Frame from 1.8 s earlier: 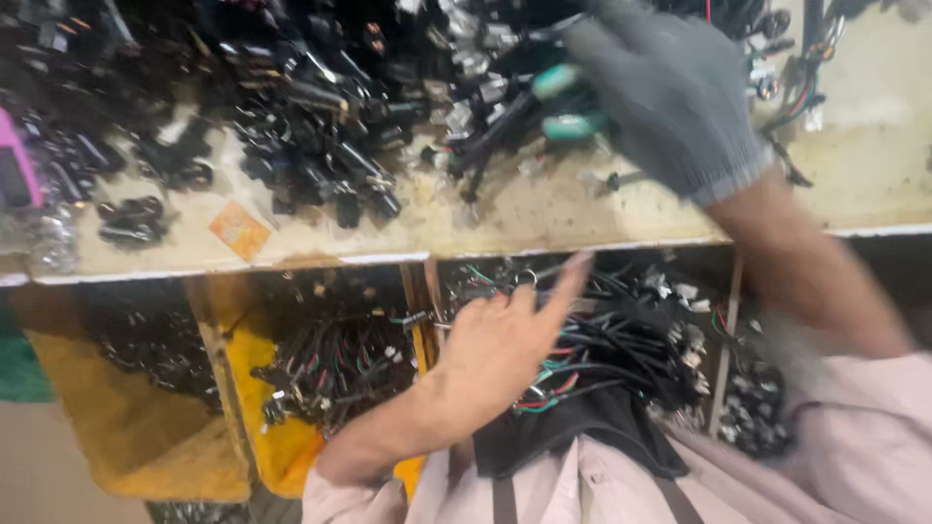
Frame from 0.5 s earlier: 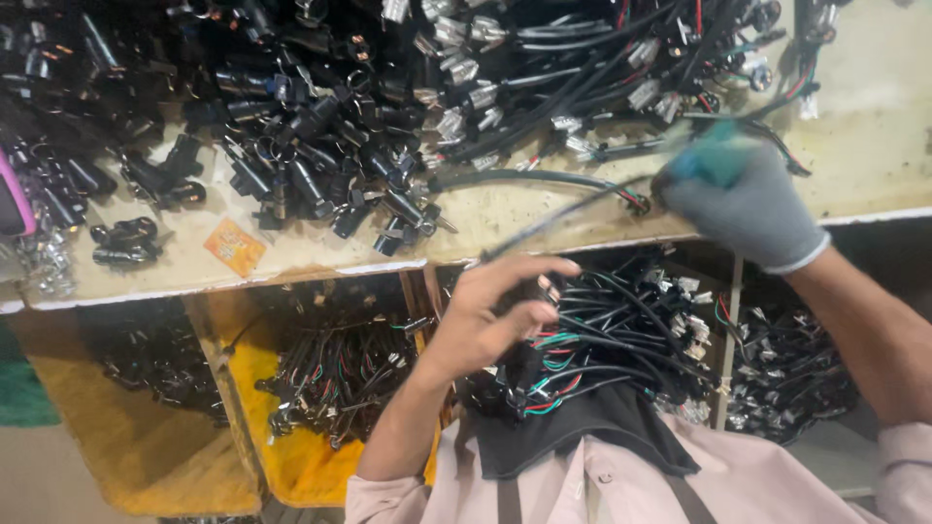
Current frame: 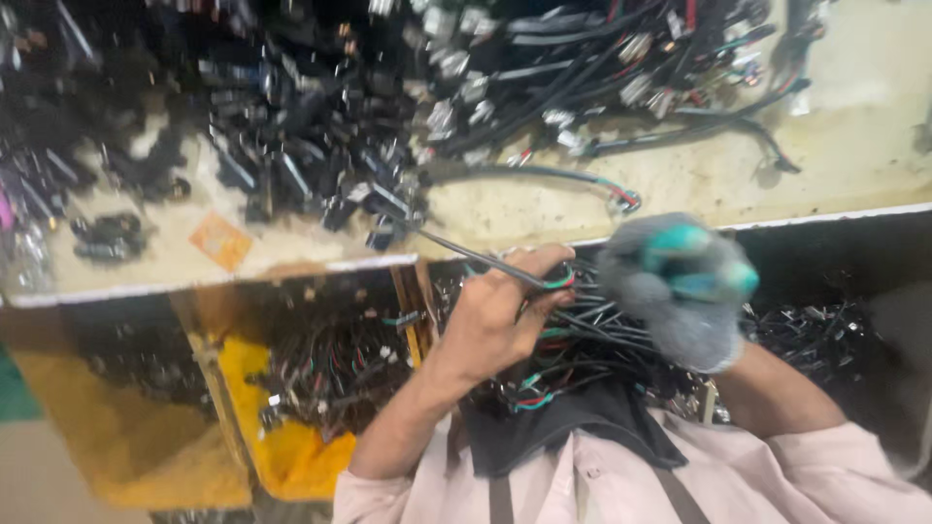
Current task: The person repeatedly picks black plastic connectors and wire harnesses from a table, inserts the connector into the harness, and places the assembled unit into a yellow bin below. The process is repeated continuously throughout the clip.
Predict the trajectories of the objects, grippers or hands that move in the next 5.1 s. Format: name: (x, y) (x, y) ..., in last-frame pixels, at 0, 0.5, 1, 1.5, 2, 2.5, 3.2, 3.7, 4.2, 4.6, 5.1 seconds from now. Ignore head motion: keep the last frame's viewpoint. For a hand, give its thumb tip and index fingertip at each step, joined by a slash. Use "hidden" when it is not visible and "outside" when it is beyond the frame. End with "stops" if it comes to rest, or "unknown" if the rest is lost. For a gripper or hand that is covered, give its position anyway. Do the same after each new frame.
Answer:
teal-handled pliers: (692, 265) (553, 340) (614, 243) (818, 271) (601, 224) (715, 200) (847, 286) (877, 257) (655, 231) (546, 219) (647, 208)
black wire harness: (488, 259) (468, 265) (510, 221) (509, 246) (592, 330) hidden hidden hidden hidden hidden hidden
black wire harness: (532, 172) (532, 172) (532, 172) (532, 172) (515, 174) (530, 175) (493, 213) (529, 260) (642, 300) hidden hidden
black plastic connector: (536, 295) (532, 296) (554, 295) (568, 339) hidden hidden hidden hidden hidden hidden hidden
black plastic connector: hidden hidden hidden hidden hidden (486, 286) (543, 300) (568, 346) hidden hidden hidden
black plastic connector: hidden hidden hidden hidden hidden hidden hidden hidden hidden (369, 175) (352, 206)
left hand: (560, 297)/(562, 250) (535, 323)/(564, 260) (554, 309)/(558, 266) (588, 361)/(564, 273) (468, 296)/(457, 257) (499, 290)/(492, 242) (561, 305)/(568, 278) (586, 357)/(585, 317) (509, 297)/(501, 262) (397, 194)/(377, 164) (367, 227)/(326, 209)
right hand: (601, 266)/(594, 242) (564, 330)/(552, 282) (580, 292)/(566, 227) (706, 283)/(704, 307) (619, 234)/(613, 195) (639, 219)/(657, 212) (676, 297)/(677, 287) (738, 301)/(729, 275) outside (559, 193)/(554, 154) (661, 200)/(665, 158)

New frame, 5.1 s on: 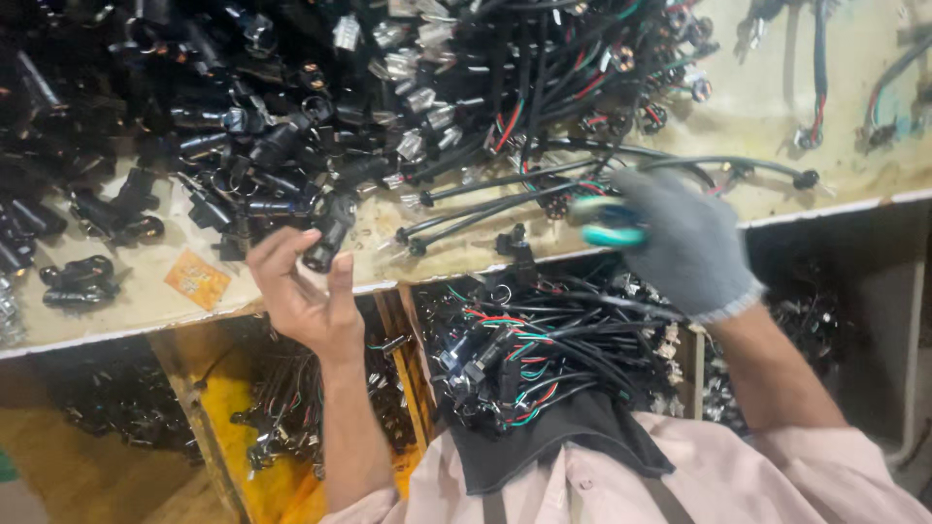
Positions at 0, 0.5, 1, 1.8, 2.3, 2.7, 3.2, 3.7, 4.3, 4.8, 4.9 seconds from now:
teal-handled pliers: (612, 221) (599, 267) (586, 338) (738, 226) (735, 251) (655, 357) (777, 209) (603, 224) (604, 213) (771, 209) (665, 286)
black wire harness: (502, 208) (502, 208) (464, 255) (444, 256) (447, 280) (450, 245) (587, 320) hidden hidden hidden hidden
black wire harness: hidden hidden hidden hidden hidden hidden hidden (558, 144) (552, 145) (579, 132) (549, 185)
black plastic connector: (329, 233) (504, 301) (517, 290) (490, 313) (503, 338) (493, 308) hidden hidden hidden hidden hidden
black plastic connector: hidden hidden hidden hidden hidden hidden hidden (325, 209) (358, 245) (392, 284) (471, 290)
left hand: (345, 253)/(303, 237) (513, 310)/(520, 275) (549, 291)/(545, 266) (516, 324)/(523, 296) (506, 353)/(516, 318) (507, 320)/(510, 264) (536, 392)/(563, 335) (352, 226)/(318, 192) (367, 235)/(349, 211) (427, 285)/(387, 258) (475, 312)/(473, 269)
right hand: (624, 213)/(624, 174) (615, 262)/(608, 235) (568, 327)/(552, 303) (632, 257)/(646, 268) (639, 277)/(638, 291) (549, 300)/(549, 287) (613, 192)/(620, 161) (628, 228)/(626, 201) (627, 229)/(617, 200) (632, 238)/(640, 250) (611, 278)/(613, 291)

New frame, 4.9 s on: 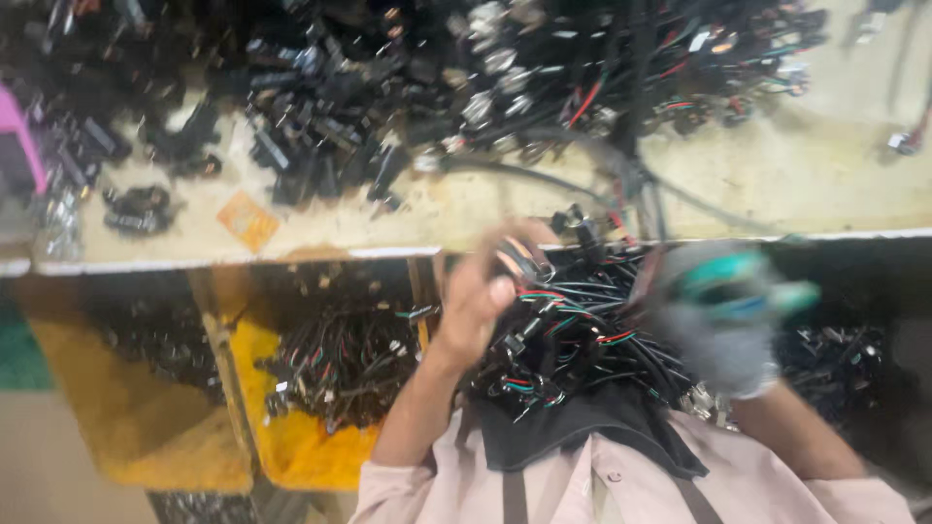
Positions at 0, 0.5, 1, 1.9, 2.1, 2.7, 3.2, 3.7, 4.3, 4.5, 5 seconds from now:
teal-handled pliers: (728, 288) (709, 301) (812, 229) (756, 222) (714, 193) (627, 353) (842, 219) (663, 186) (688, 237) (657, 214) (798, 137)
black wire harness: (619, 167) (543, 222) hidden hidden hidden hidden hidden hidden hidden hidden hidden
black wire harness: hidden hidden hidden (694, 139) (680, 134) (570, 206) (599, 211) hidden hidden hidden hidden
black wire harness: (524, 172) (524, 172) (524, 172) (524, 172) (524, 172) (524, 172) (524, 172) (524, 172) (524, 172) (587, 195) (642, 152)
black plastic connector: (521, 265) (563, 297) hidden hidden hidden hidden hidden hidden hidden hidden hidden
black plastic connector: hidden hidden hidden (408, 209) (565, 261) (587, 294) (593, 317) hidden hidden hidden hidden
black plastic connector: hidden hidden hidden hidden hidden hidden hidden hidden (408, 133) (445, 196) (553, 284)
left hand: (522, 288)/(527, 244) (596, 316)/(596, 270) (591, 363)/(627, 308) (412, 242)/(416, 174) (569, 280)/(589, 257) (601, 313)/(626, 260) (608, 335)/(606, 282) (572, 367)/(624, 316) (429, 149)/(412, 116) (484, 196)/(452, 162) (580, 300)/(583, 266)
right hand: (671, 272)/(669, 287) (628, 303)/(630, 286) (702, 214)/(718, 184) (766, 224)/(781, 191) (726, 205)/(749, 176) (625, 335)/(616, 320) (673, 252)/(674, 235) (656, 205)/(675, 169) (666, 234)/(700, 199) (681, 215)/(676, 189) (700, 172)/(719, 166)

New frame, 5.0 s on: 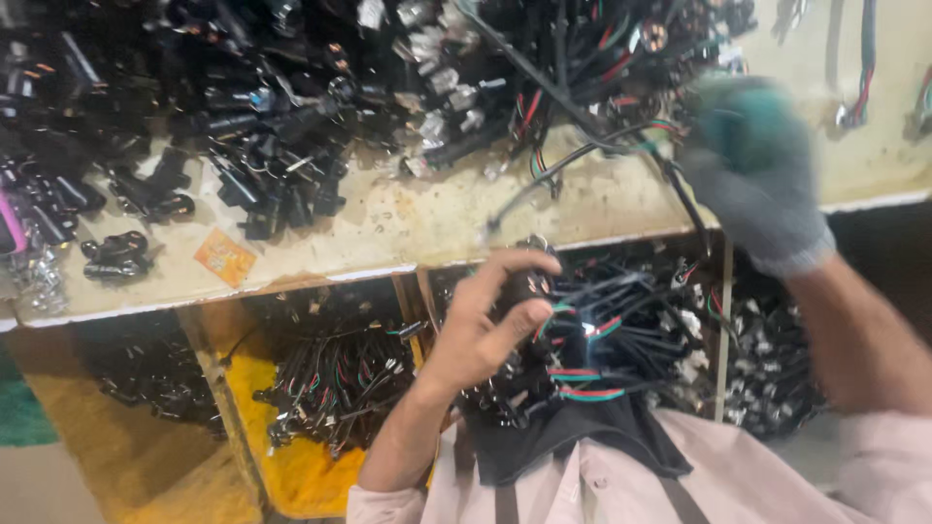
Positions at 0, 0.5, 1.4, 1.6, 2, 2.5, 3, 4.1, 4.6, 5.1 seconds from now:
teal-handled pliers: (740, 124) (838, 264) (600, 192) (639, 157) (624, 231) (723, 196) (850, 291) (599, 223) (645, 245) (781, 197)
black wire harness: (568, 160) (500, 227) hidden hidden hidden hidden hidden hidden hidden hidden
black wire harness: hidden hidden (548, 138) (536, 163) (548, 187) (599, 165) (482, 281) hidden hidden hidden
black wire harness: hidden hidden hidden hidden hidden hidden hidden (571, 145) (483, 205) (529, 247)
black plastic connector: (521, 291) (547, 302) hidden hidden hidden hidden hidden hidden hidden hidden
black plastic connector: hidden hidden hidden (366, 105) (413, 197) (534, 286) (548, 318) hidden hidden hidden
black plastic connector: hidden hidden hidden hidden hidden hidden hidden (435, 259) (546, 290) (569, 318)
left hand: (548, 304)/(550, 270) (574, 317)/(572, 283) (370, 139)/(373, 84) (388, 142)/(392, 106) (380, 195)/(414, 160) (551, 295)/(562, 261) (563, 322)/(565, 289) (463, 285)/(429, 241) (563, 299)/(565, 258) (583, 345)/(591, 295)
right hand: (653, 167)/(670, 159) (648, 301)/(654, 297) (624, 168)/(596, 132) (638, 161)/(638, 140) (642, 236)/(647, 213) (646, 223)/(648, 215) (632, 276)/(636, 314) (617, 219)/(622, 202) (583, 274)/(572, 248) (622, 233)/(621, 238)

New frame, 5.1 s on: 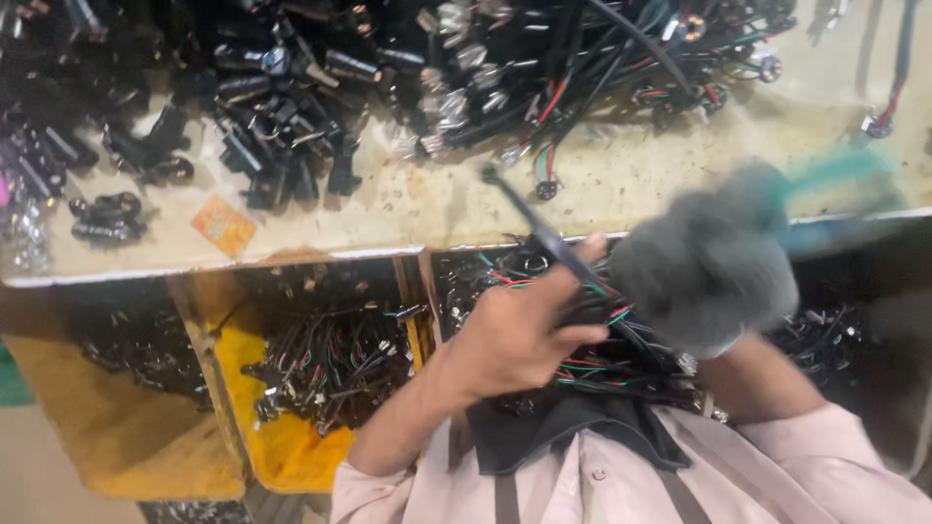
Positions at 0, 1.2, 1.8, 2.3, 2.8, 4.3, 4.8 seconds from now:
teal-handled pliers: (823, 201) (869, 198) (588, 379) (824, 263) (537, 32) (792, 174) (860, 294)
black wire harness: hidden (731, 132) (618, 155) (639, 209) (646, 394) hidden hidden
black wire harness: hidden hidden hidden hidden hidden (607, 177) (572, 198)
black plastic connector: hidden (463, 221) (525, 291) (565, 319) hidden hidden hidden
black plastic connector: hidden hidden hidden hidden hidden (563, 256) (582, 294)
left hand: (594, 338)/(607, 289) (423, 174)/(465, 184) (548, 293)/(555, 268) (588, 335)/(589, 291) (531, 465)/(537, 447) (574, 256)/(589, 236) (587, 294)/(593, 259)
right hand: (651, 228)/(648, 232) (711, 204)/(717, 215) (582, 342)/(584, 330) (660, 283)/(640, 271) (524, 51)/(571, 36) (701, 186)/(719, 193) (695, 291)/(701, 280)

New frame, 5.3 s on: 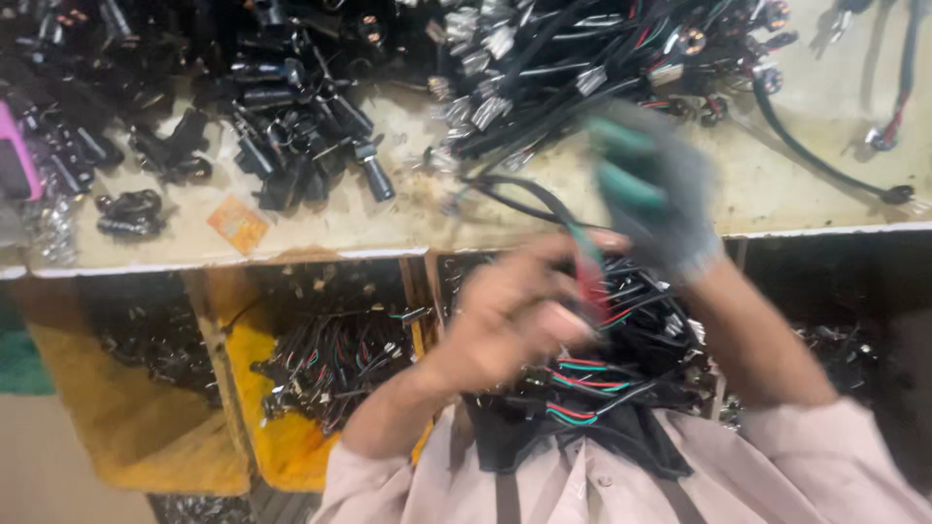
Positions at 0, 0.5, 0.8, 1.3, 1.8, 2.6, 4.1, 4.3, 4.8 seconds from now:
teal-handled pliers: (623, 167) (456, 216) (573, 263) (693, 225) (626, 365) (856, 226) (609, 220) (721, 183) (865, 316)
black wire harness: (550, 204) (688, 359) (724, 389) (724, 389) (724, 389) (724, 389) hidden hidden hidden
black wire harness: hidden hidden hidden (626, 143) (609, 280) (613, 371) (638, 386) (638, 386) hidden
black wire harness: hidden hidden (504, 193) (556, 198) (556, 198) (556, 198) (543, 172) (559, 158) (488, 250)
black plastic connector: (571, 298) (544, 384) (535, 399) (535, 399) (535, 399) hidden hidden hidden hidden
black plastic connector: (374, 175) (374, 175) (374, 175) (439, 237) (573, 295) (567, 338) (585, 354) (585, 354) hidden
black plastic connector: hidden hidden hidden hidden hidden hidden (505, 243) (532, 273) (551, 306)
left hand: (601, 339)/(631, 261) (540, 418)/(566, 379) (422, 266)/(426, 240) (465, 280)/(467, 220) (592, 306)/(607, 255) (603, 365)/(608, 301) (513, 246)/(529, 214) (544, 286)/(560, 253) (572, 320)/(575, 296)
right hand: (578, 173)/(594, 145) (459, 229)/(440, 188) (580, 282)/(574, 239) (711, 232)/(720, 218) (629, 328)/(614, 289) (762, 254)/(746, 249) (623, 217)/(634, 200) (646, 206)/(663, 195) (667, 290)/(671, 272)

